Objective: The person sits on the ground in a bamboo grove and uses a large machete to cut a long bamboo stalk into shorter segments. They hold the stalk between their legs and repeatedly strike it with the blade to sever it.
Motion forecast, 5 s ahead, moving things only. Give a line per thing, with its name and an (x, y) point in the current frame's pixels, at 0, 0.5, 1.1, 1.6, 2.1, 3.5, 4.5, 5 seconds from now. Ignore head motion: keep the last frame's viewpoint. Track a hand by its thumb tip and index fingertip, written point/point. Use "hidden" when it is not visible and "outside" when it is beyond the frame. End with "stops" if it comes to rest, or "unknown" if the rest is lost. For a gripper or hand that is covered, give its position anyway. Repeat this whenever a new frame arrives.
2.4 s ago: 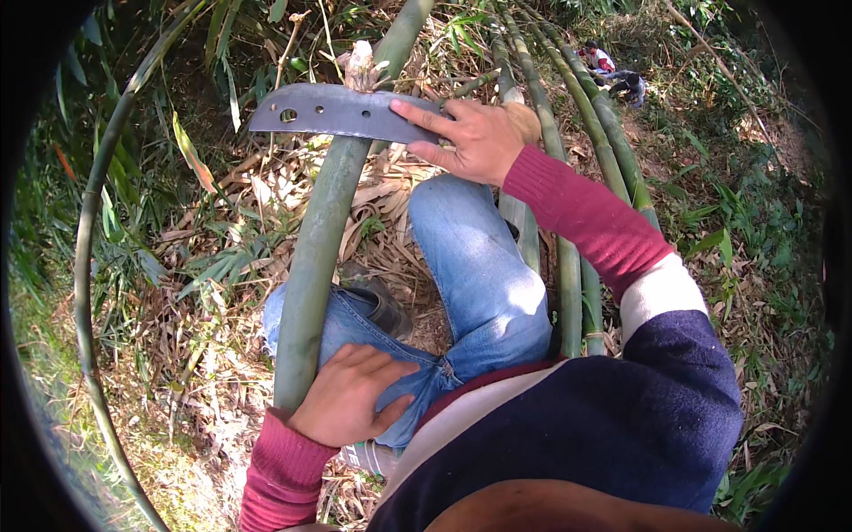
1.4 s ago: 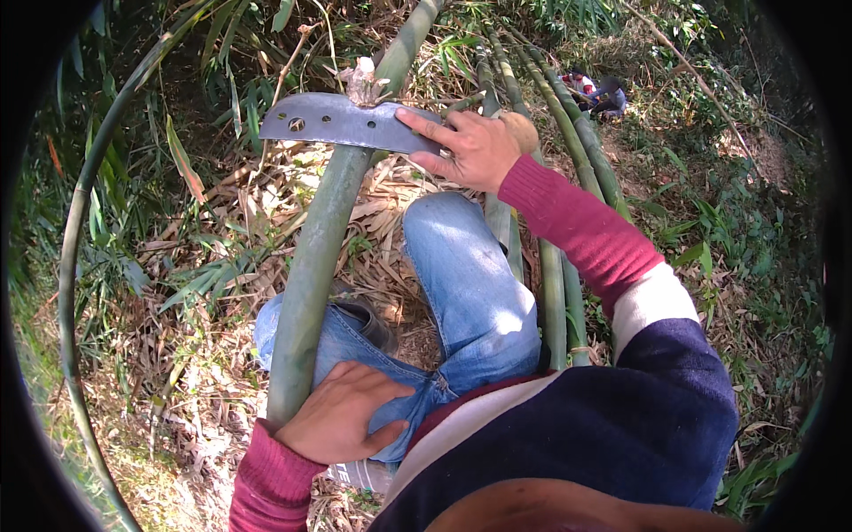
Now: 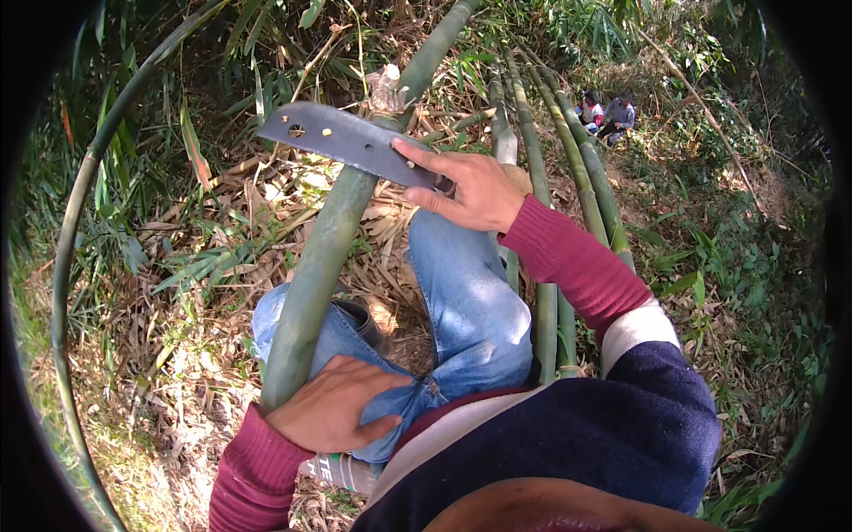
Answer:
machete with perforated blade and wooden handle: (383, 154) (382, 187) (388, 132) (387, 128) (350, 251) (392, 135) (418, 128) (385, 164)
thick green bamboo pole with branch stub: (343, 213) (337, 227) (344, 206) (338, 208) (336, 208) (344, 250) (350, 202) (346, 202)
right hand: (413, 195)/(399, 141) (408, 227)/(384, 169) (410, 177)/(403, 120) (417, 175)/(407, 120) (411, 240)/(362, 206) (454, 148)/(463, 137) (443, 153)/(447, 140) (423, 166)/(425, 154)

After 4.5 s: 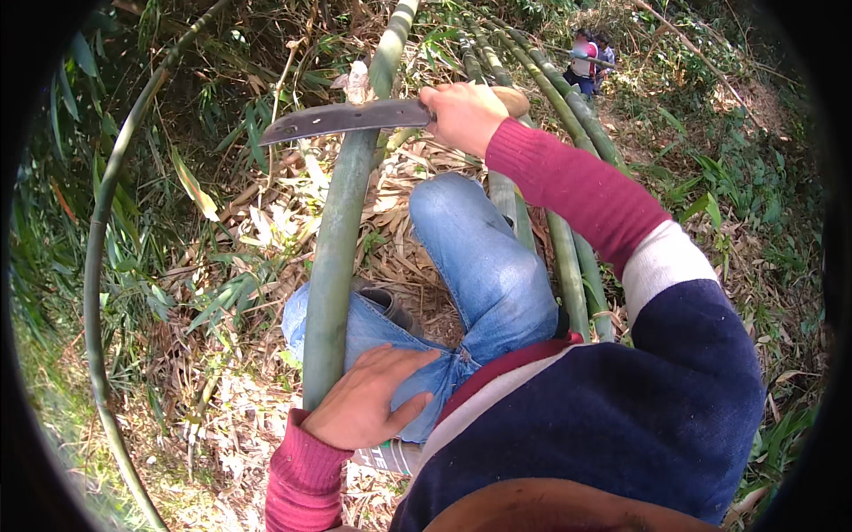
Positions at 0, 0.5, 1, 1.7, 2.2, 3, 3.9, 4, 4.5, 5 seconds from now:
machete with perforated blade and wooden handle: (397, 113) (375, 153) (474, 110) (524, 230) (524, 232) (530, 207) (346, 199) (354, 173) (346, 119) (348, 154)
thick green bamboo pole with branch stub: (347, 193) (344, 194) (353, 178) (352, 171) (360, 144) (346, 184) (350, 220) (351, 213) (347, 201) (356, 194)
left hand: (429, 397)/(436, 350) (425, 399)/(434, 352) (414, 373)/(419, 331) (375, 173)/(337, 124) (371, 157)/(375, 105) (441, 297)/(442, 268) (440, 284)/(433, 249) (440, 285)/(432, 251) (436, 285)/(426, 253) (437, 274)/(436, 238)
right hand: (426, 130)/(427, 117) (411, 147)/(410, 135) (491, 145)/(496, 140) (517, 251)/(512, 258) (516, 249)/(513, 257) (522, 225)/(526, 226) (407, 192)/(351, 187) (412, 161)/(362, 149) (370, 123)/(364, 106) (367, 138)/(385, 115)

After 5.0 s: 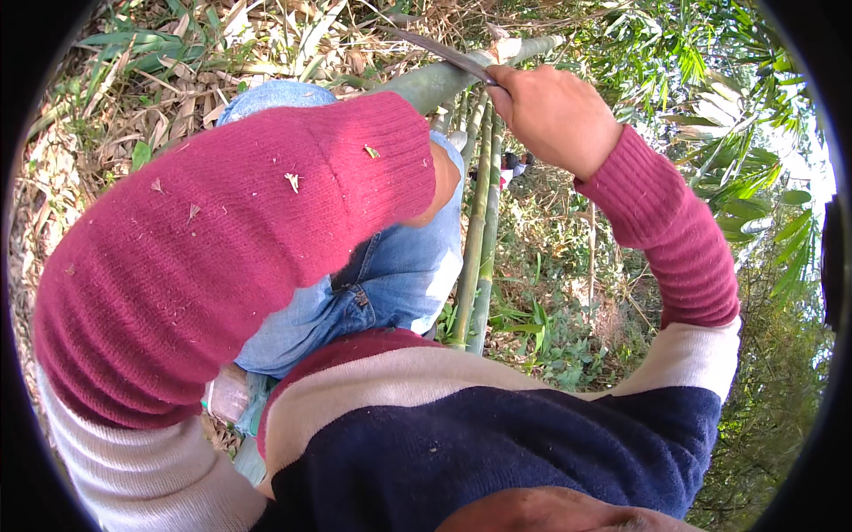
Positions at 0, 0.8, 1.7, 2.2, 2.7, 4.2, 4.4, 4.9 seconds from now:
machete with perforated blade and wooden handle: (469, 65) (505, 67) (454, 108) (488, 113) (500, 90) (438, 96) (503, 87) (457, 103)
thick green bamboo pole with branch stub: (426, 88) (436, 86) (411, 97) (436, 87) (445, 89) (386, 102) (427, 101) (421, 96)
left hand: (411, 209)/(425, 182) (415, 219)/(430, 186) (410, 227)/(442, 188) (411, 232)/(439, 191) (417, 224)/(446, 184) (410, 227)/(431, 190) (421, 230)/(447, 194) (419, 236)/(452, 194)
right hand: (508, 82)/(519, 86) (520, 102)/(527, 80) (454, 156)/(467, 97) (482, 140)/(481, 99) (496, 106)/(501, 95) (474, 107)/(481, 84) (499, 108)/(514, 85) (458, 136)/(469, 90)

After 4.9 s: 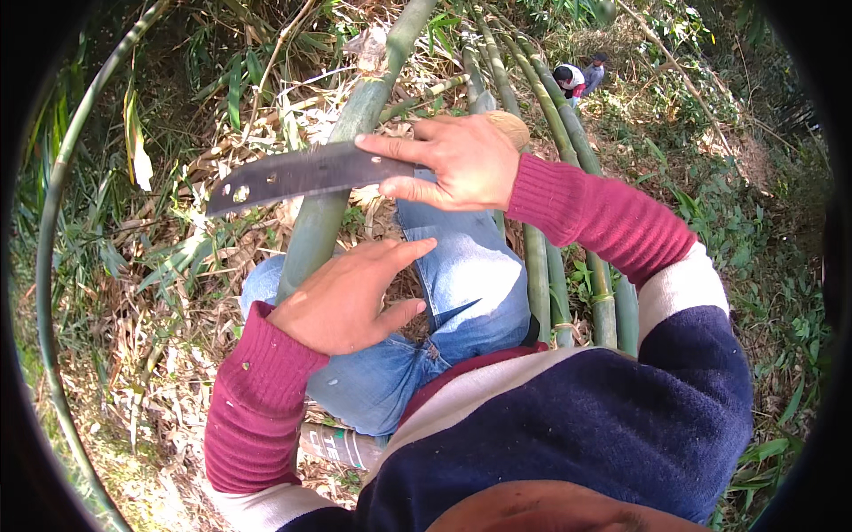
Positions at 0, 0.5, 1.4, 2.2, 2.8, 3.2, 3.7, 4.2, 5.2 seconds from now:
machete with perforated blade and wooden handle: (366, 162) (411, 87) (417, 83) (385, 145) (396, 121) (374, 164) (399, 92) (411, 71) (360, 125)
thick green bamboo pole with branch stub: (328, 199) (351, 144) (359, 127) (349, 147) (340, 163) (340, 144) (342, 157) (347, 151) (331, 200)
left hand: (416, 304)/(429, 240) (414, 316)/(430, 248) (411, 332)/(433, 257) (407, 337)/(429, 271) (401, 335)/(429, 266) (394, 348)/(426, 282) (395, 348)/(427, 286) (399, 352)/(423, 291) (403, 326)/(407, 302)
right hand: (394, 188)/(367, 137) (420, 133)/(406, 91) (418, 142)/(413, 91) (397, 140)/(427, 105) (400, 132)/(434, 100) (396, 126)/(428, 90) (397, 111)/(434, 82) (416, 107)/(444, 74) (416, 129)/(393, 109)

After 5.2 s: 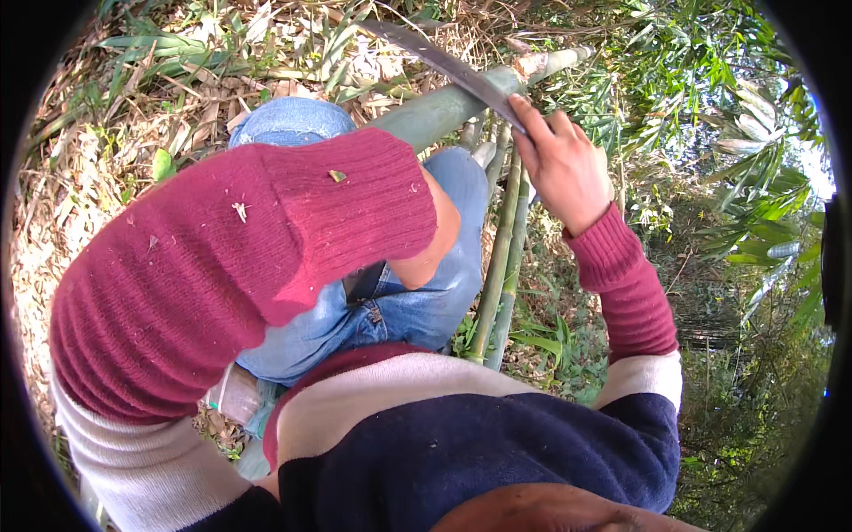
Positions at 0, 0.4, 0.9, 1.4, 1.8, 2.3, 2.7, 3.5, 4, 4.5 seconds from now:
machete with perforated blade and wooden handle: (490, 93) (553, 96) (504, 96) (521, 101) (531, 97) (526, 116) (535, 109) (525, 103) (539, 111) (549, 100)
thick green bamboo pole with branch stub: (433, 116) (475, 114) (437, 126) (433, 126) (443, 111) (451, 111) (468, 105) (471, 110) stops
left hand: (403, 270)/(403, 251) (416, 266)/(413, 251) (391, 258)/(393, 254) (374, 266)/(396, 253) (372, 269)/(404, 246) (377, 266)/(407, 247) (378, 269)/(409, 249) (390, 274)/(418, 253) (380, 288)/(411, 267) (394, 280)/(429, 259)
right hand: (524, 136)/(524, 110) (566, 114)/(579, 115) (515, 133)/(532, 126) (529, 135)/(545, 129) (537, 125)/(543, 113) (538, 144)/(547, 124) (542, 141)/(538, 107) (547, 131)/(544, 112) (477, 141)/(480, 134) (551, 123)/(555, 120)

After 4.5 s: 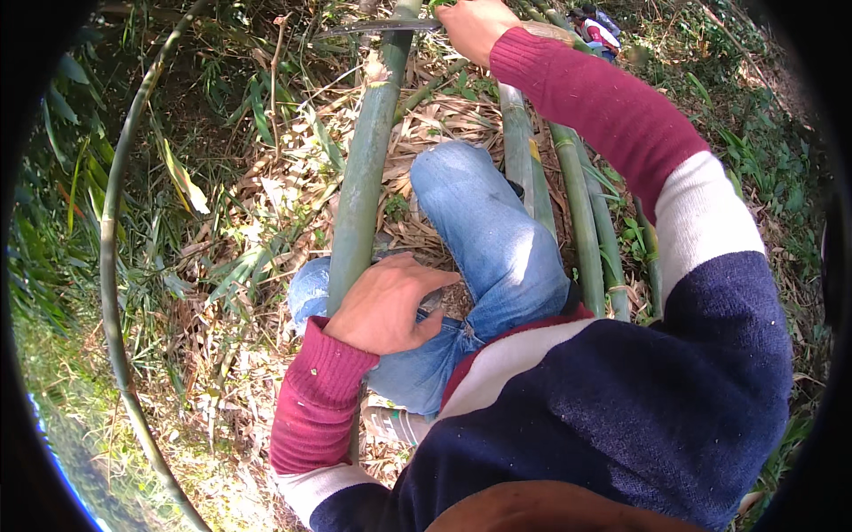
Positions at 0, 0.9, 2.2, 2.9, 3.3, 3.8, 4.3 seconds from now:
machete with perforated blade and wooden handle: (423, 25) (540, 186) (528, 192) (526, 190) (529, 186) outside (374, 48)
thick green bamboo pole with branch stub: (366, 160) (364, 152) (368, 160) (327, 162) (373, 163) (413, 157) (411, 154)
left hand: (436, 314)/(455, 274) (394, 78)/(352, 68) (366, 235)/(371, 210) (335, 248)/(304, 220) (387, 249)/(342, 216) (443, 180)/(435, 173) (440, 183)/(435, 188)
right hand: (452, 35)/(452, 25) (532, 205)/(534, 208) (525, 210)/(527, 213) (524, 210)/(526, 210) (530, 204)/(533, 203) (526, 34)/(524, 32) (394, 67)/(392, 42)

